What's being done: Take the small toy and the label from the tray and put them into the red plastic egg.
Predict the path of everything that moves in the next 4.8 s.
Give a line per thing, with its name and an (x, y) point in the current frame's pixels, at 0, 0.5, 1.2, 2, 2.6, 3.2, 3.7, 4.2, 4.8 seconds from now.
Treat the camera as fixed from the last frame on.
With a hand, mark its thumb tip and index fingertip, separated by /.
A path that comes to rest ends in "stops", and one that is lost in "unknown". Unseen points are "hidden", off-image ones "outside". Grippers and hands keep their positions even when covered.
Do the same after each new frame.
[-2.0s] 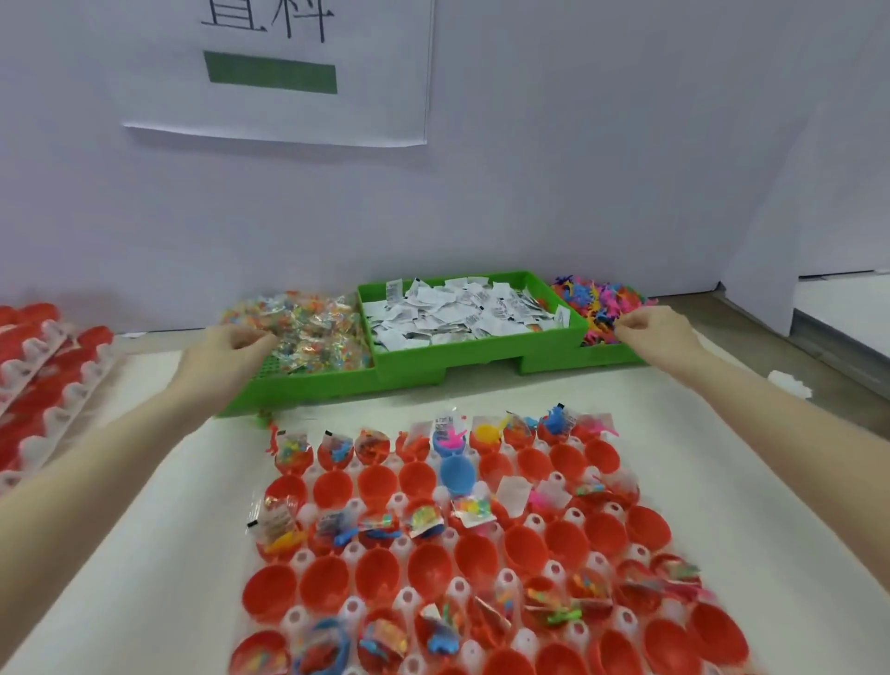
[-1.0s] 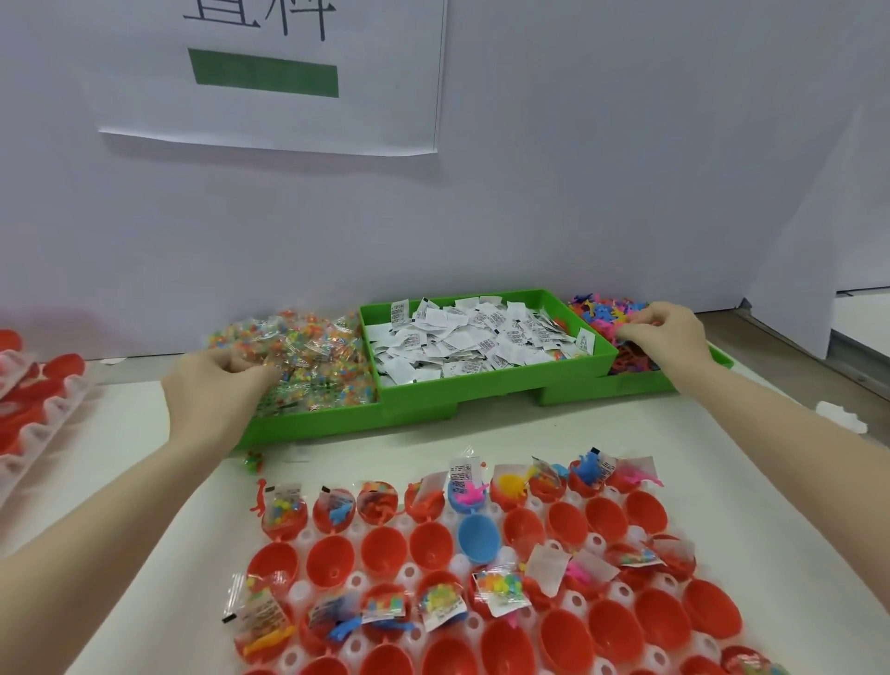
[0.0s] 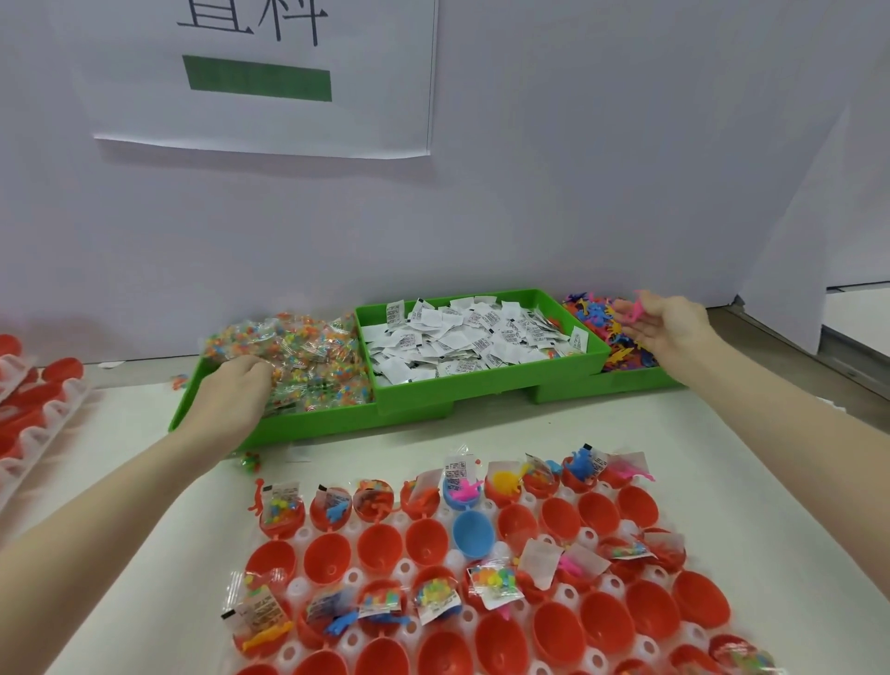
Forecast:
small pink toy: (634, 310) hidden hidden hidden hidden hidden (689, 589) outside hidden
white paper label: hidden hidden hidden hidden hidden (509, 308) (536, 594) outside hidden
left hand: (260, 357)/(279, 371) (295, 359)/(288, 384) (308, 349)/(305, 364) (299, 357)/(300, 377) (289, 361)/(292, 382) (361, 356)/(373, 390) (533, 524)/(573, 584) outside unknown
right hand: (636, 300)/(624, 297) (521, 354)/(553, 340) (526, 290)/(541, 311) (505, 358)/(522, 357) (516, 312)/(550, 331) (503, 253)/(508, 306) (528, 527)/(565, 538) (772, 662)/(617, 567) outside

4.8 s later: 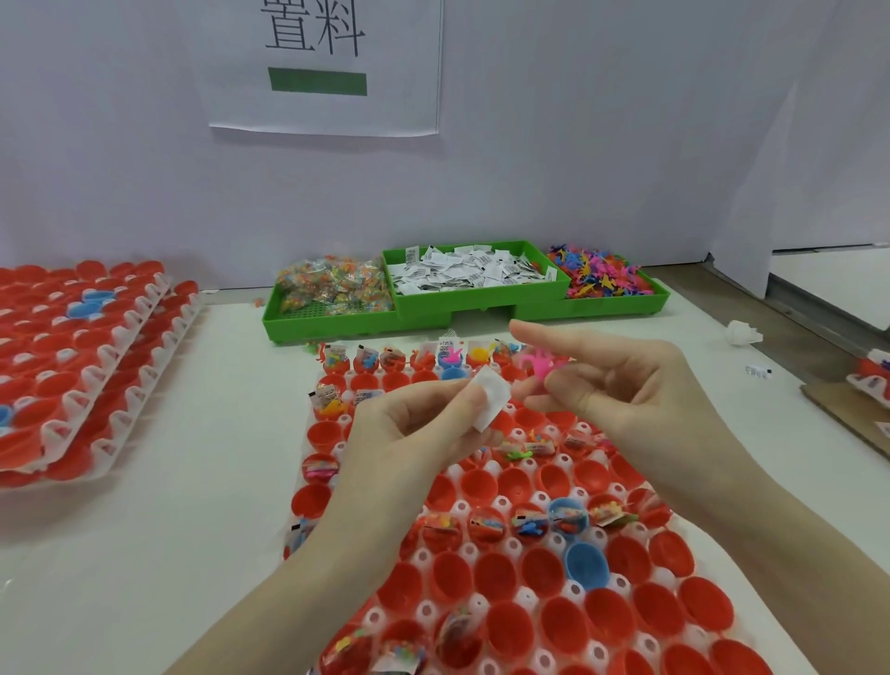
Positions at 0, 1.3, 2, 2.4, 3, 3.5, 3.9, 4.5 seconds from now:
small pink toy: (538, 365) (517, 514) (507, 637) (503, 644) (519, 655) hidden hidden hidden
white paper label: (488, 397) (507, 503) (499, 633) (495, 636) hidden hidden hidden hidden
left hand: (500, 386)/(517, 374) (524, 503)/(545, 491) outside/(477, 653) (533, 674)/(486, 644) (288, 310)/(298, 336) (353, 303)/(321, 301) (355, 309)/(340, 308) (338, 290)/(336, 291)
right hand: (527, 381)/(503, 322) (507, 518)/(474, 413) (512, 630)/(481, 631) (501, 628)/(489, 616) (577, 447)/(562, 433) (586, 273)/(583, 272) (575, 288)/(580, 292) (582, 236)/(576, 238)

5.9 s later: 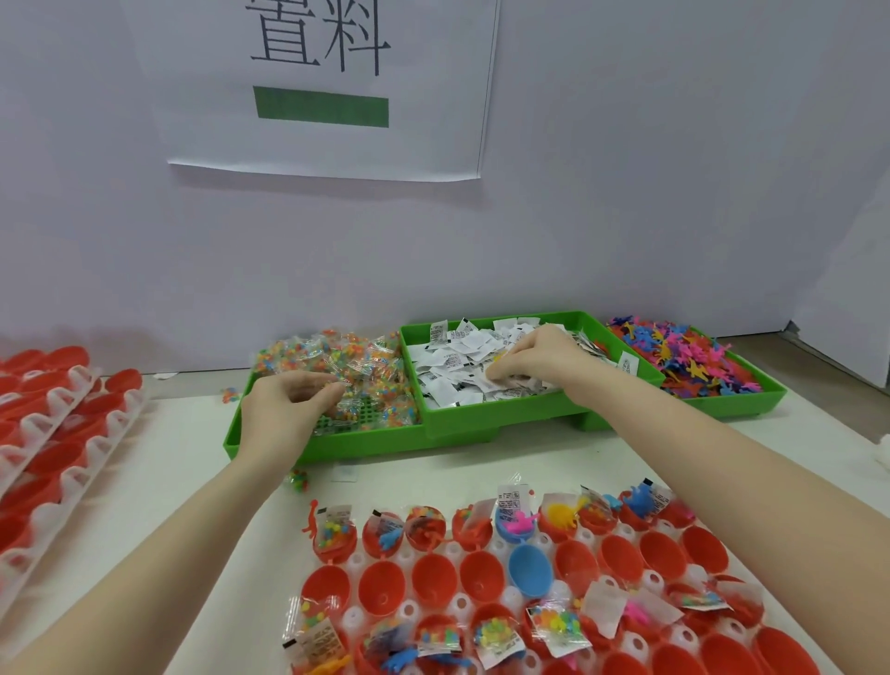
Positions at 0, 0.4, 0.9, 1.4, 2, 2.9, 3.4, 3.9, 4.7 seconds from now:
small yellow toy: (496, 359) (486, 368) (511, 331) (536, 317) (543, 363) (544, 353) (753, 518) hidden hidden
white paper label: hidden hidden (503, 350) (515, 333) (513, 344) (509, 369) (644, 511) hidden hidden
clear packet of colorful candy: hidden hidden (352, 377) (399, 363) hidden hidden (677, 586) hidden hidden
left hand: (342, 379)/(336, 373) (343, 382)/(336, 373) (349, 371)/(345, 370) (398, 349)/(409, 357) (442, 360)/(449, 360) (496, 335)/(535, 364) (646, 507)/(689, 514) unknown
right hand: (492, 382)/(515, 388) (496, 392)/(508, 375) (505, 352)/(520, 346) (524, 330)/(540, 332) (542, 366)/(550, 369) (514, 363)/(548, 366) (739, 517)/(701, 480) unknown

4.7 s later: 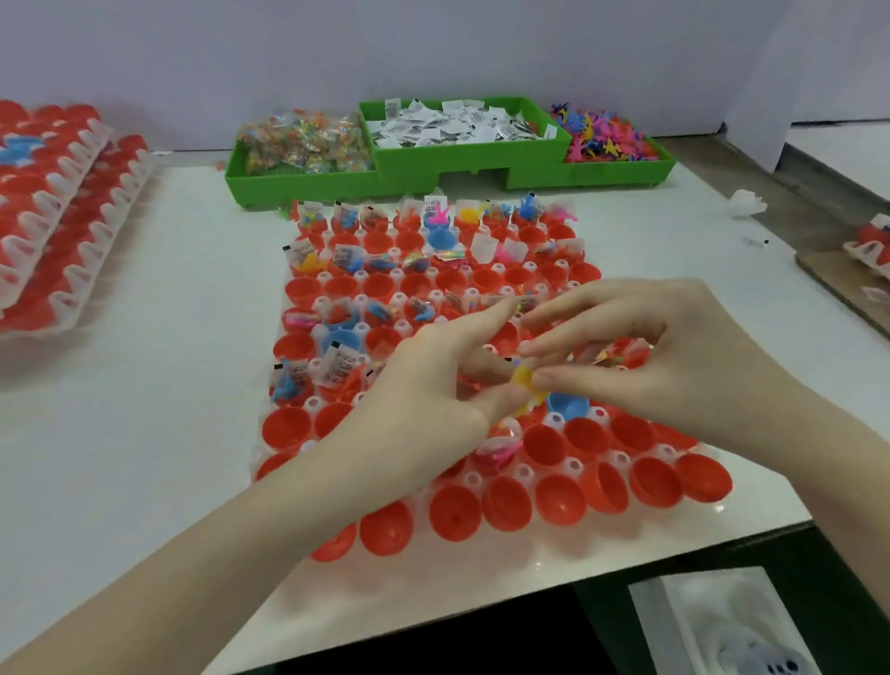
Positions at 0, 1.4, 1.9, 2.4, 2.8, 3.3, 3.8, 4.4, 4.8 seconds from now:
small yellow toy: (524, 380) (534, 471) hidden hidden hidden hidden hidden hidden hidden
left hand: (535, 391)/(534, 281) (526, 319)/(499, 305) (282, 134)/(282, 140) (306, 145)/(308, 178) (319, 176)/(308, 181) (326, 178)/(313, 173) (315, 157)/(304, 162) (290, 166)/(305, 149) (283, 156)/(300, 164)
right hand: (526, 385)/(507, 356) (530, 447)/(534, 441) (528, 241)/(529, 234) (594, 147)/(597, 146) (579, 161)/(586, 155) (587, 115)/(604, 127) (574, 110)/(587, 100) (599, 142)/(584, 110) (595, 103)/(581, 52)

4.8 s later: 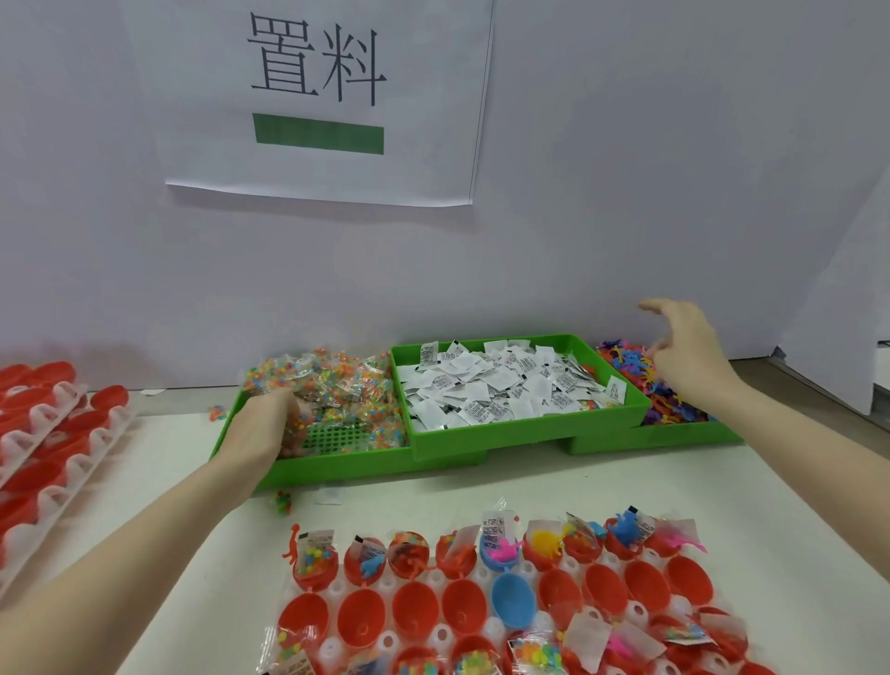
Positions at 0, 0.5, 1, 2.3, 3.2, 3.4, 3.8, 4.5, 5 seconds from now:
clear packet of colorful candy: hidden (302, 421) (302, 398) hidden hidden hidden hidden hidden hidden
left hand: (291, 410)/(310, 421) (302, 401)/(316, 412) (300, 380)/(313, 396) outside unknown
right hand: (666, 354)/(639, 300) (484, 390)/(486, 391) (490, 395)/(500, 396) unknown

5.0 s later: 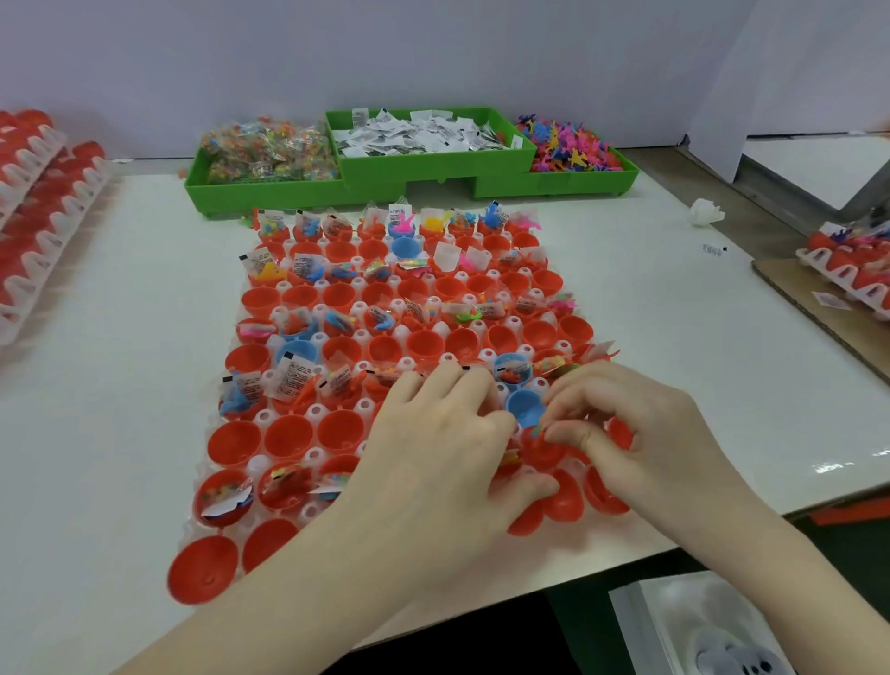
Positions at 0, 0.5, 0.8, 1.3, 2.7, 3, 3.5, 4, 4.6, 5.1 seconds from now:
small red toy: hidden hidden hidden hidden hidden hidden (570, 110) (533, 97) (482, 79) (505, 77)
white paper label: hidden hidden hidden hidden hidden hidden hidden hidden (446, 95) (420, 115)
clear packet of colorful candy: hidden hidden hidden hidden hidden hidden hidden (236, 139) (305, 151) (419, 172)
left hand: (565, 470)/(501, 476) (557, 466)/(505, 477) (547, 461)/(505, 464) (189, 139)/(202, 173) (308, 182)/(282, 178) (307, 185)/(283, 186) (255, 174)/(259, 158) (243, 141)/(223, 119) (284, 149)/(293, 137) (416, 164)/(439, 154)
right hand: (547, 432)/(543, 436) (585, 470)/(563, 457) (542, 481)/(521, 463) (538, 248)/(537, 244) (546, 125)/(554, 121) (537, 178)/(547, 175) (574, 100)/(566, 100) (422, 149)/(453, 153) (444, 68)/(446, 80) (430, 114)/(421, 121)

